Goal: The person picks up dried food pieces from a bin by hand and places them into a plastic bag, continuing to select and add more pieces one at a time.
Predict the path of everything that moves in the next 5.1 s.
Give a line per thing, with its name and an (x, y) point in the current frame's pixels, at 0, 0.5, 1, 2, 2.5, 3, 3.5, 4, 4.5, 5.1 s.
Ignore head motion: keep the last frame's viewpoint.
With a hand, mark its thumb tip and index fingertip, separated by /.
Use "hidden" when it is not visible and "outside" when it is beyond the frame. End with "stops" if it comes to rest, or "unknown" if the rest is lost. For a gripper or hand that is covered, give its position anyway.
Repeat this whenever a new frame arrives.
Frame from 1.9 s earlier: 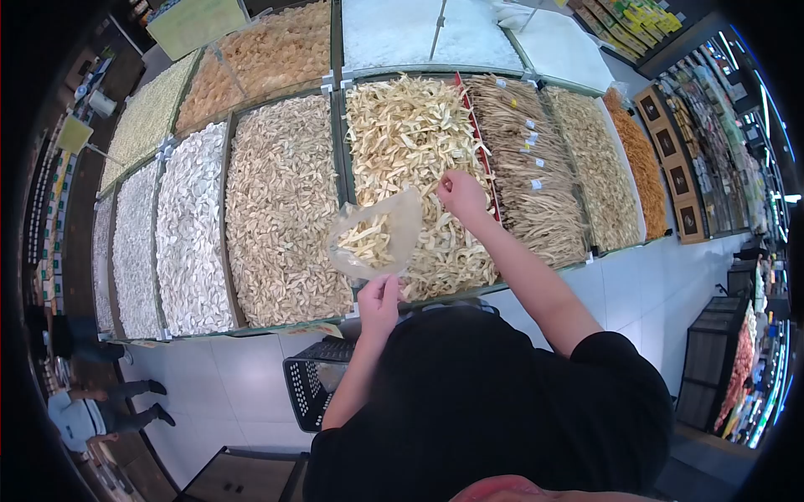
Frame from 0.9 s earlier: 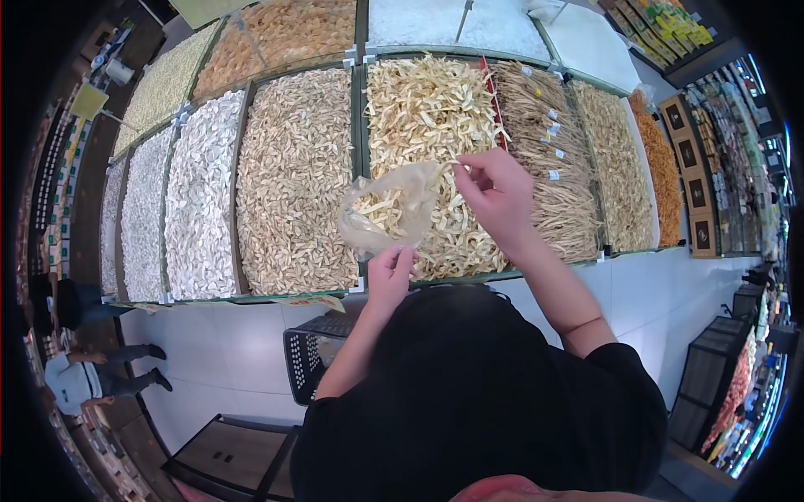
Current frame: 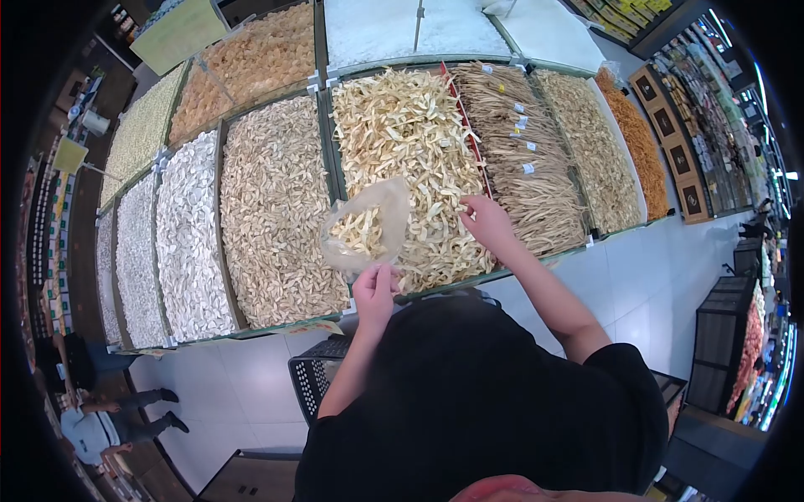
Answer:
tan dried slice: hidden hidden hidden hidden hidden hidden (417, 185) (417, 177) (439, 188) hidden
right hand: (463, 214)/(464, 203) (433, 176)/(427, 171) (452, 189)/(455, 186) (424, 181)/(424, 169) (423, 202)/(420, 187) (429, 191)/(433, 188) (423, 190)/(430, 187) (428, 192)/(432, 186) (445, 200)/(445, 187) (415, 212)/(421, 211)

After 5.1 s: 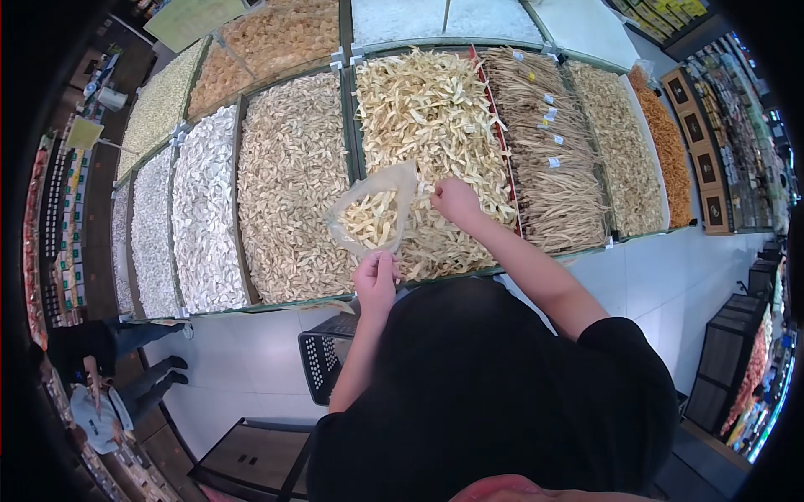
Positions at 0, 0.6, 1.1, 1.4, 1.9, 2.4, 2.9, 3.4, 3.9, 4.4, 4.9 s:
small dried slice: hidden hidden hidden hidden hidden hidden hidden hidden (453, 209) (477, 206) (428, 213)
right hand: (434, 198)/(441, 198) (468, 162)/(472, 160) (437, 173)/(440, 163) (437, 185)/(435, 178) (425, 188)/(417, 187) (468, 174)/(469, 168) (420, 210)/(416, 194) (491, 201)/(492, 191) (458, 215)/(459, 208) (477, 213)/(476, 203) (433, 228)/(428, 208)

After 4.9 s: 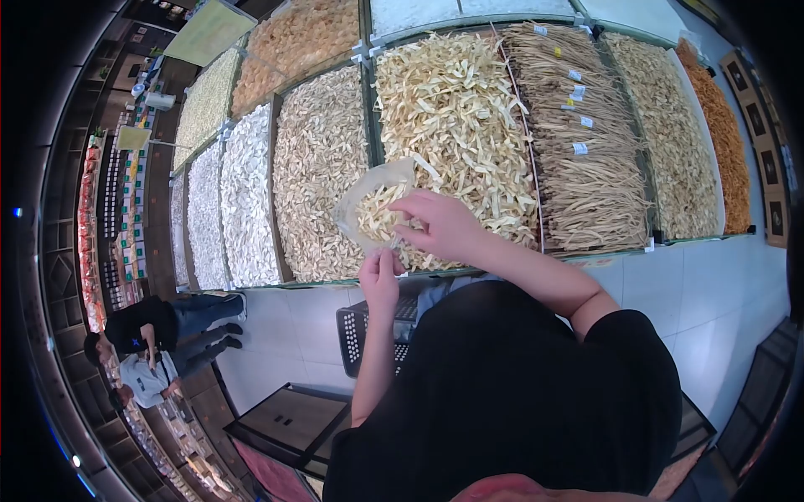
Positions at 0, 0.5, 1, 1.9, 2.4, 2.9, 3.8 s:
long white dried slice: (426, 166) (426, 166) (430, 170) (380, 205) stops
right hand: (398, 228)/(394, 208) (450, 187)/(453, 180) (452, 181)/(455, 180) (399, 218)/(400, 202) (506, 198)/(511, 187) (487, 175)/(494, 172) (412, 190)/(414, 184)

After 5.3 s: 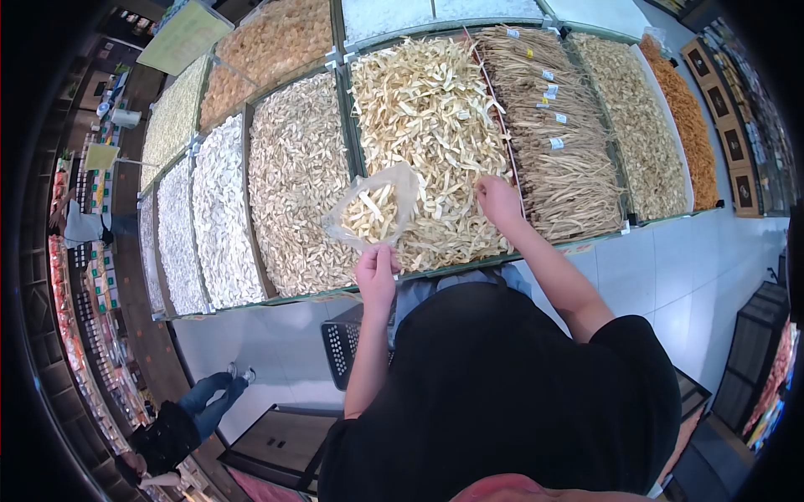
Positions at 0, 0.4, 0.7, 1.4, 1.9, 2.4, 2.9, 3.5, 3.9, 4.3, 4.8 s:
thin tan dried slice: hidden hidden hidden hidden (466, 187) (408, 196) hidden hidden hidden hidden hidden
pale dried slice: hidden hidden hidden hidden hidden hidden hidden hidden (473, 164) (412, 174) (447, 162)
right hand: (480, 192)/(483, 189) (489, 183)/(492, 181) (420, 198)/(421, 191) (473, 197)/(480, 191) (466, 195)/(471, 194) (417, 197)/(420, 186) (474, 172)/(478, 163) (469, 168)/(475, 162) (471, 170)/(480, 162) (416, 179)/(419, 165) (446, 170)/(451, 158)

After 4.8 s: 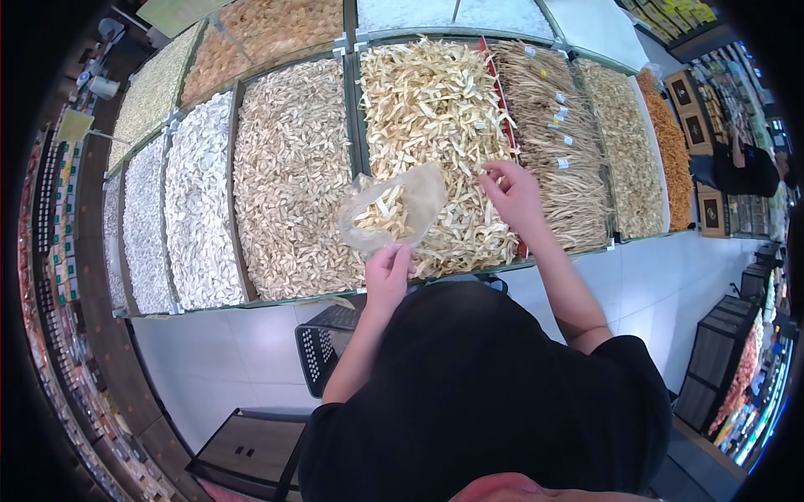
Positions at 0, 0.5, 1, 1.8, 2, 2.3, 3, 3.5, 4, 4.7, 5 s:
long white dried slice: (383, 208) (387, 203) (389, 201) (390, 199) (392, 200) (394, 199) (389, 197) (389, 198) (394, 198) (395, 196) hidden
pale yellow dried slice: hidden hidden hidden hidden hidden hidden hidden hidden hidden (508, 154) (421, 210)
right hand: (482, 180)/(486, 169) (478, 161)/(487, 153) (483, 165)/(490, 163) (474, 185)/(477, 171) (512, 165)/(516, 153) (509, 162)/(510, 151) (521, 156)/(522, 150) (446, 218)/(446, 198) (502, 165)/(504, 156) (524, 167)/(526, 155) (438, 219)/(433, 204)

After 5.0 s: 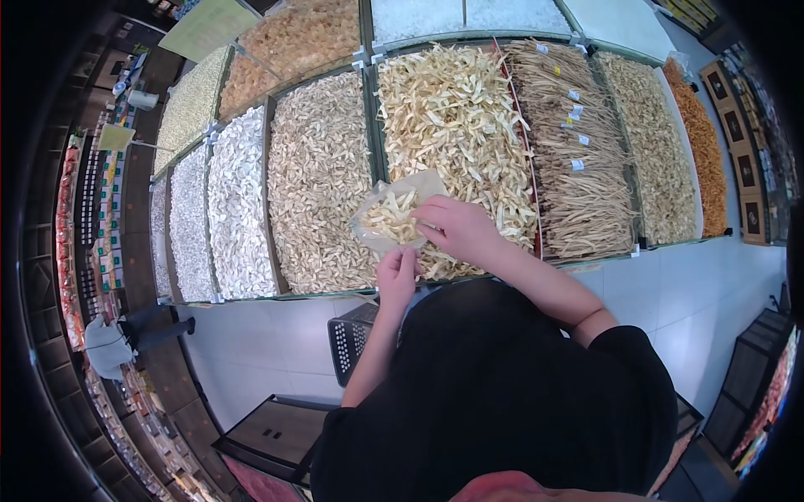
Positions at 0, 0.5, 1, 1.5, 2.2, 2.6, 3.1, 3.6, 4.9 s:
clear plastic bag: (396, 213) (395, 220) (399, 230) (395, 230) (406, 232) stops
left hand: (411, 250)/(418, 256) (409, 262)/(416, 268) (415, 289)/(417, 284) (378, 226)/(351, 216) (443, 297)/(427, 279) (433, 288)/(406, 274) (437, 284)/(413, 263) (438, 287)/(420, 272) (431, 288)/(417, 271)
right hand: (421, 227)/(415, 213) (439, 234)/(443, 205) (468, 217)/(467, 206) (406, 212)/(412, 187) (480, 190)/(482, 182) (498, 208)/(501, 198) (490, 198)/(493, 197) (432, 248)/(431, 239) (518, 228)/(522, 228)

